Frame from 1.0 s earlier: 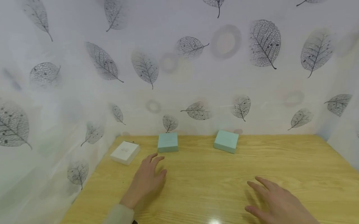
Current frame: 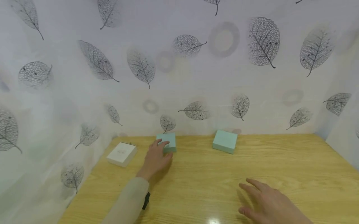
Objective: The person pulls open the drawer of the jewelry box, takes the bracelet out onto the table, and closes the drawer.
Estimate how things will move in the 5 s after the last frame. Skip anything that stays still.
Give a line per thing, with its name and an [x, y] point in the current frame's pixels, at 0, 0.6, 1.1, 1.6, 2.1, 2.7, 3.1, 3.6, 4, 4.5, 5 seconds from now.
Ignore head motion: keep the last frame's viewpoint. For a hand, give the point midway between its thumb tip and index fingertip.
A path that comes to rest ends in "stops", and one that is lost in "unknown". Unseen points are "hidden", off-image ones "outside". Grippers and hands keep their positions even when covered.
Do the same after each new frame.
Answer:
light blue jewelry box: [167, 142] [169, 140] [170, 140] [172, 145] [172, 150] [173, 151] [173, 154] [175, 157] [177, 160] [181, 164] [184, 167]
left hand: [170, 148] [174, 146] [173, 146] [170, 151] [170, 154] [172, 152] [172, 155] [175, 158] [178, 162] [181, 167] [184, 170]
right hand: [239, 198] [236, 197] [237, 195] [236, 193] stops

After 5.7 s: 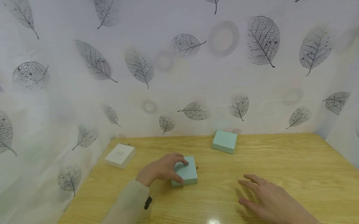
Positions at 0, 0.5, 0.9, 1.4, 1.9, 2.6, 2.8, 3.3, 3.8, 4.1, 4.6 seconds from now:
light blue jewelry box: [185, 170] [188, 174] [190, 176] [192, 178] [194, 180] [197, 183] [198, 183] stops
left hand: [186, 174] [188, 177] [191, 180] [193, 184] [195, 185] [198, 188] [199, 188] [199, 188] [202, 187] stops
right hand: [238, 193] [238, 194] [238, 194] [238, 186] [234, 184] [229, 183] [228, 183] [221, 183] [215, 181] stops

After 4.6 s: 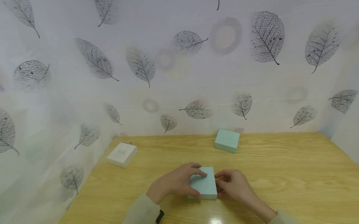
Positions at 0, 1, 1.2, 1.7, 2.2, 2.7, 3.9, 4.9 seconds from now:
light blue jewelry box: [203, 182] [203, 183] [203, 183] [203, 183] [202, 183] [202, 183] [201, 183] [195, 183]
left hand: [204, 187] [205, 187] [204, 187] [204, 187] [204, 187] [204, 187] [203, 188] [197, 187]
right hand: [215, 181] [220, 181] [219, 180] [221, 181] [216, 180] [219, 180] [223, 181] [217, 181]

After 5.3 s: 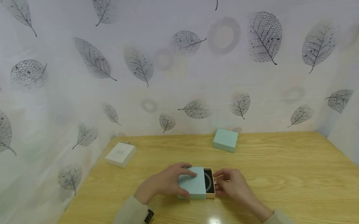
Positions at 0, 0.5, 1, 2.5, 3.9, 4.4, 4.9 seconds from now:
right hand: [215, 181] [218, 180] [218, 180] [223, 180] [225, 180] stops

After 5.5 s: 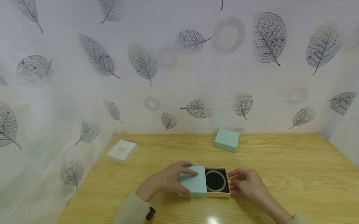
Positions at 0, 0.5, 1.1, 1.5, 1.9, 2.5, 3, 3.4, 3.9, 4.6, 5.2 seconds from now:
right hand: [230, 180] [232, 180] [233, 180] [235, 180] [236, 180] [236, 179] [233, 172] [227, 174] [224, 176] [223, 175] [225, 173]

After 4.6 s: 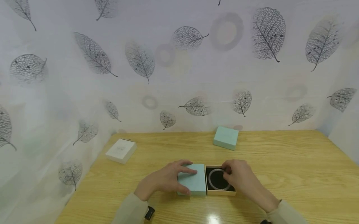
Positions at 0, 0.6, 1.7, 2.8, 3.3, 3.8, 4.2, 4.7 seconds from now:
pale translucent bangle bracelet: [220, 179] [221, 178] [222, 178] [223, 177] [225, 176] [226, 176] [228, 176] [230, 175]
right hand: [222, 173] [224, 172] [226, 172] [228, 172] [229, 169] [231, 170] [232, 170] [236, 171]

